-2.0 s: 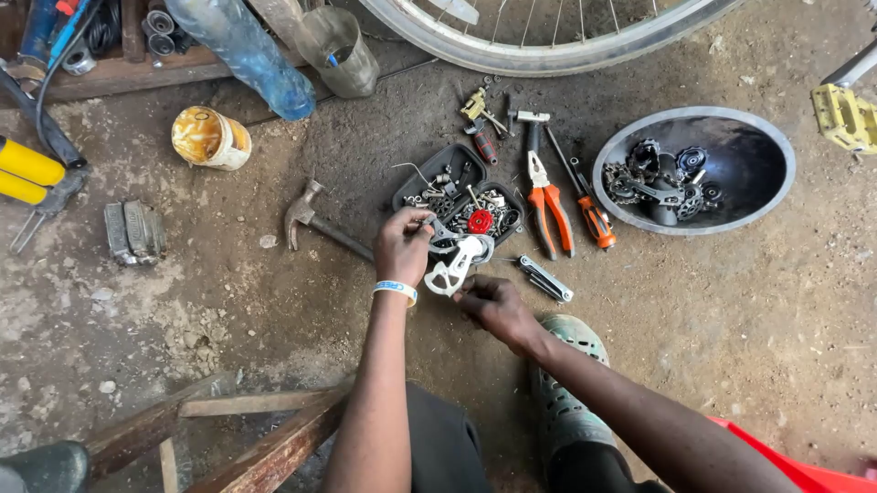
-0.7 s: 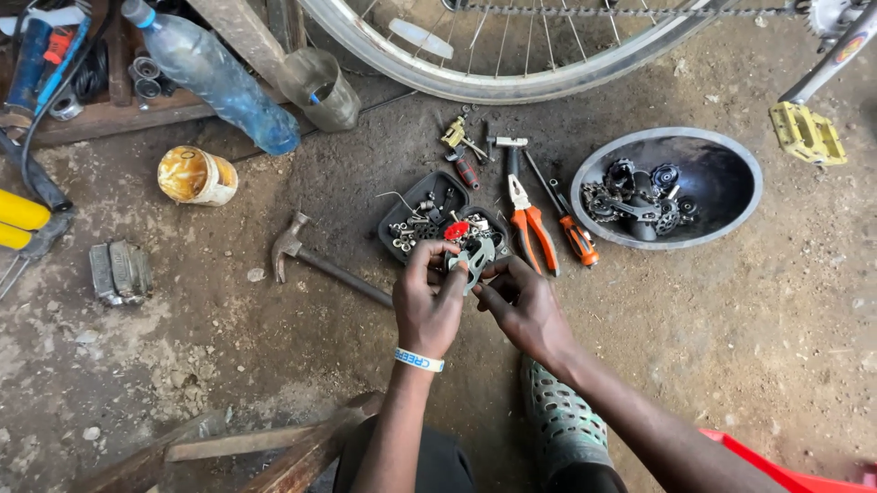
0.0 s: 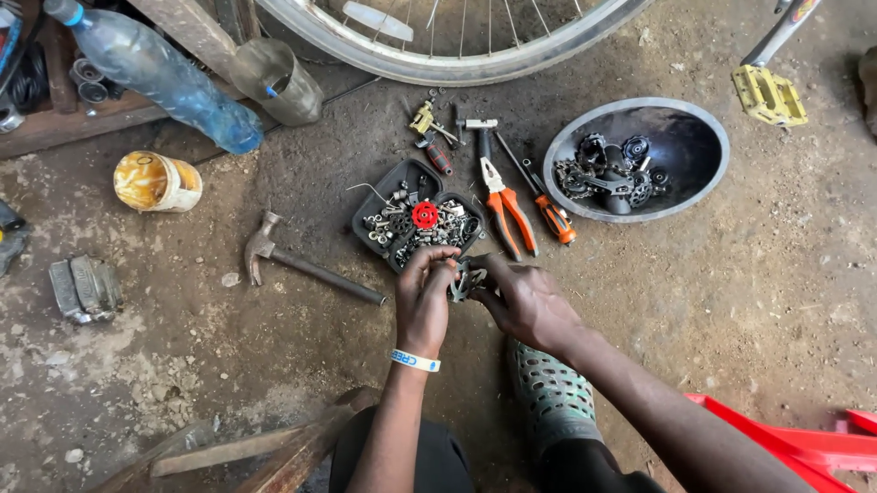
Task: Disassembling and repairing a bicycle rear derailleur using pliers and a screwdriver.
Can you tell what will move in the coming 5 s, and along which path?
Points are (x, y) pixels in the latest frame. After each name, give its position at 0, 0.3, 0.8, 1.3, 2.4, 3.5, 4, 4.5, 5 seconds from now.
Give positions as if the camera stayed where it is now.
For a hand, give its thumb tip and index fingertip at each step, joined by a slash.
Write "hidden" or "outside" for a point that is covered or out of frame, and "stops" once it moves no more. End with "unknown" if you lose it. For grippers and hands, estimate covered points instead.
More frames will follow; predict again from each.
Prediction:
silver rear derailleur: (465, 279) (454, 264) (454, 264) (466, 264) (473, 248) (489, 261) (503, 252) (501, 248) (508, 257)
left hand: (451, 265)/(458, 253) (438, 267)/(440, 241) (450, 279)/(445, 241) (464, 266)/(455, 242) (472, 262)/(459, 245) (481, 268)/(474, 241) (476, 243)/(478, 237) (471, 261)/(465, 236) (471, 263)/(457, 245)
right hand: (475, 294)/(472, 269) (471, 282)/(468, 254) (473, 281)/(467, 254) (480, 285)/(475, 258) (486, 281)/(484, 256) (507, 262)/(511, 269) (501, 272)/(511, 252) (513, 246)/(521, 247) (553, 261)/(554, 243)

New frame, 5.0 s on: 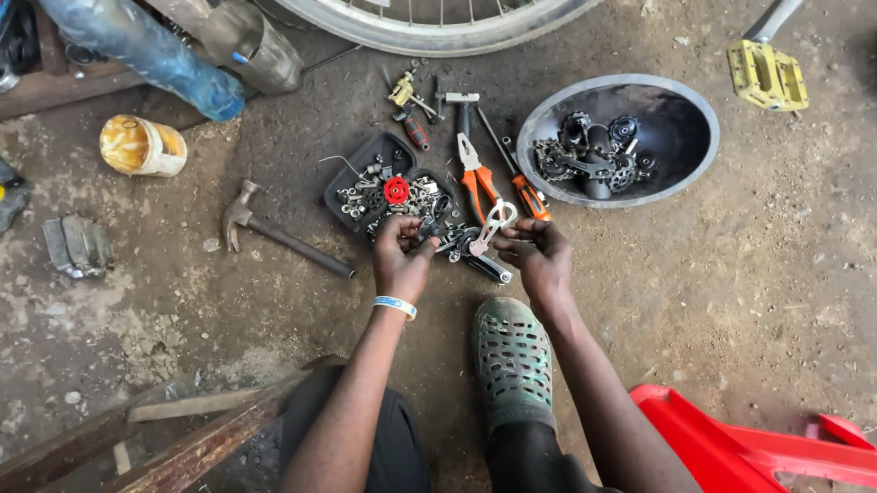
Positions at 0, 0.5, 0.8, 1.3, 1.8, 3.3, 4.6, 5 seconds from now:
silver rear derailleur: (469, 237) (444, 240) (444, 238) (450, 240) (444, 242) (466, 238) stops
left hand: (434, 241)/(420, 222) (436, 241)/(431, 236) (431, 240)/(423, 228) (433, 241)/(419, 224) (432, 244)/(423, 234) (435, 239)/(432, 238) stops
right hand: (511, 243)/(516, 225) (443, 218)/(439, 212) (439, 219)/(429, 217) (434, 224)/(423, 218) (434, 224)/(425, 218) (654, 164)/(653, 160) (620, 118)/(620, 126) (636, 158)/(643, 156)

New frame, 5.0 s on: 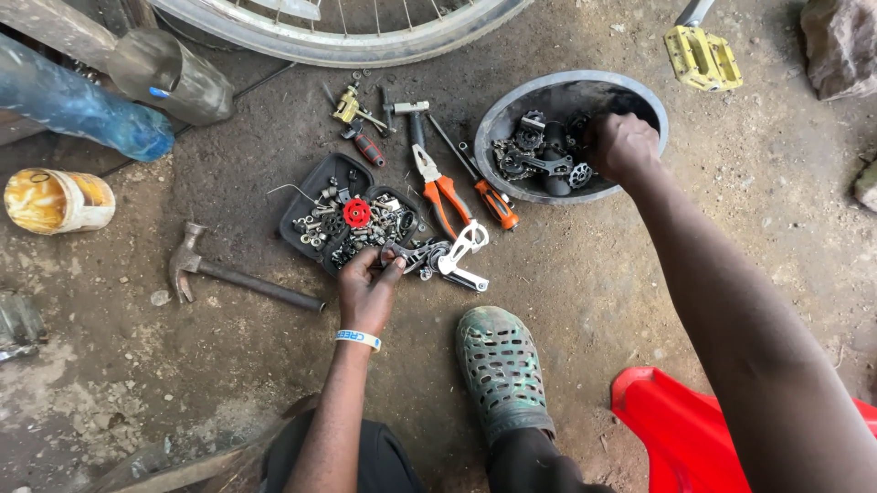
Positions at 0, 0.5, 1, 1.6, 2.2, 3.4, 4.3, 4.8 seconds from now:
silver rear derailleur: (434, 255) (435, 255) (434, 255) (430, 256) (406, 258) (403, 256) stops
right hand: (589, 148)/(595, 144) (590, 153)/(599, 147) (586, 145)/(596, 146) (547, 160)/(548, 155) (408, 272)/(409, 273) (400, 272)/(402, 262) (400, 260)/(398, 251) (399, 264)/(398, 261)

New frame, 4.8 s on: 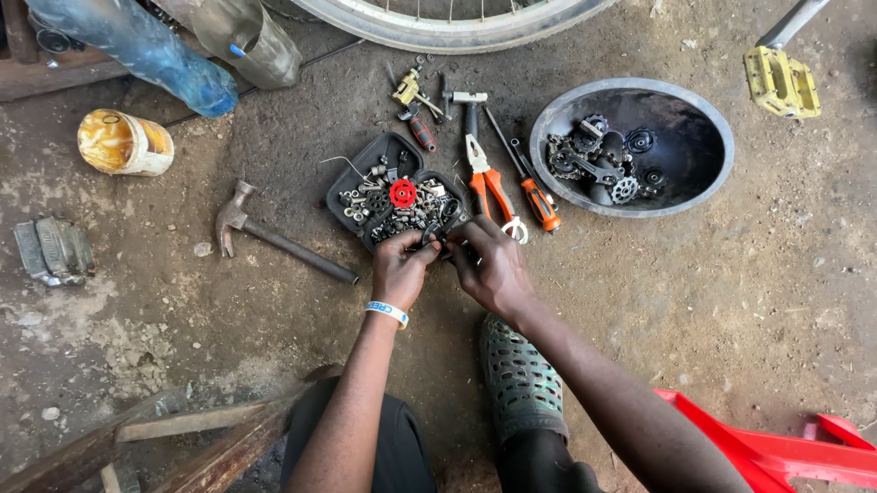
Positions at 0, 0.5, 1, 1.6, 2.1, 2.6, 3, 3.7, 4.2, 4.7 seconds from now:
red jockey wheel: (401, 193) (401, 193) (401, 193) (401, 193) (401, 193) (400, 191) (398, 179) (465, 183) (516, 229) (533, 242)
right hand: (450, 246)/(449, 242) (446, 245)/(446, 240) (445, 246)/(447, 240) (442, 246)/(444, 240) (452, 251)/(447, 222) (411, 211)/(401, 184) (398, 203)/(386, 169) (469, 192)/(467, 172) (528, 236)/(527, 239) (538, 235)/(544, 254)

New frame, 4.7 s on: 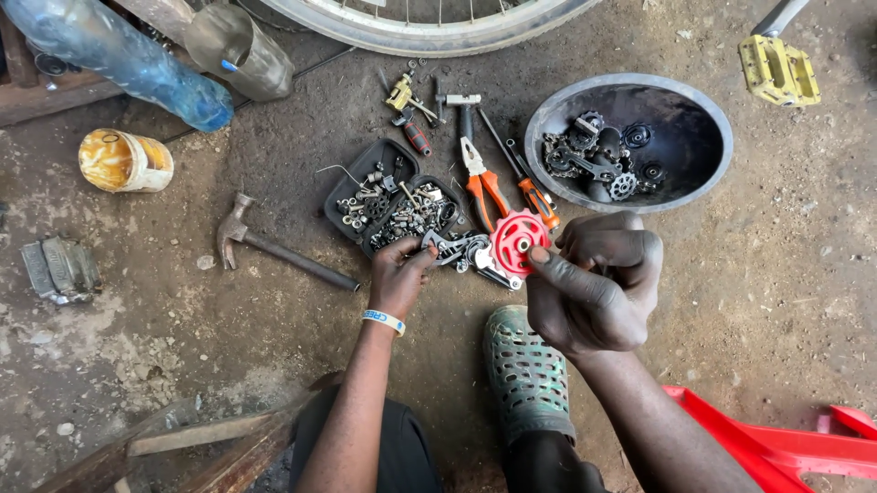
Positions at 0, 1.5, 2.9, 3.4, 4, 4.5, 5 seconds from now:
red jockey wheel: (521, 244) (533, 217) (531, 215) (460, 246) (446, 243) stops
right hand: (525, 237)/(532, 255) (539, 251)/(531, 209) (538, 234)/(537, 214) (464, 250)/(466, 247) (451, 251)/(452, 244) (444, 262)/(447, 251) (440, 264)/(446, 253)

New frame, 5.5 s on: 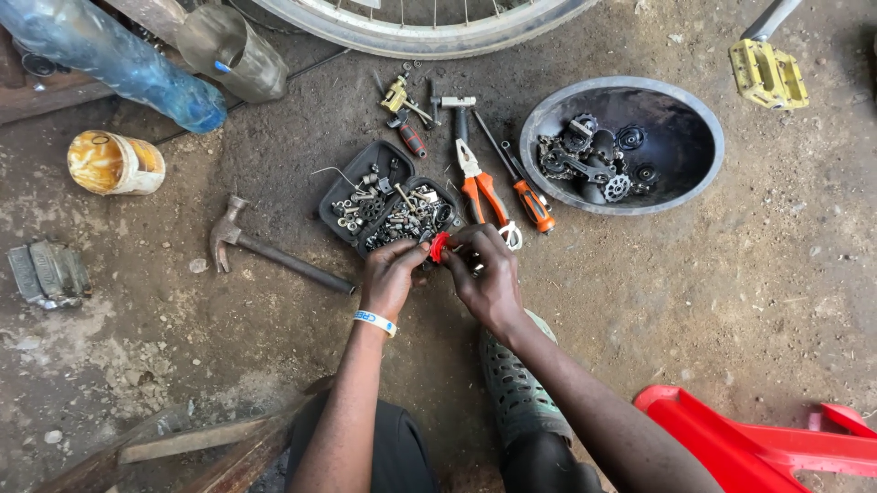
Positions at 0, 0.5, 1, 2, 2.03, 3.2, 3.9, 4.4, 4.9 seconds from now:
right hand: (443, 251)/(449, 242) (445, 253)/(441, 247) (443, 253)/(445, 248) (504, 271)/(502, 245) (502, 270)/(505, 241) (474, 234)/(459, 200) (513, 237)/(509, 214) (636, 153)/(631, 144) (621, 156)/(618, 143)

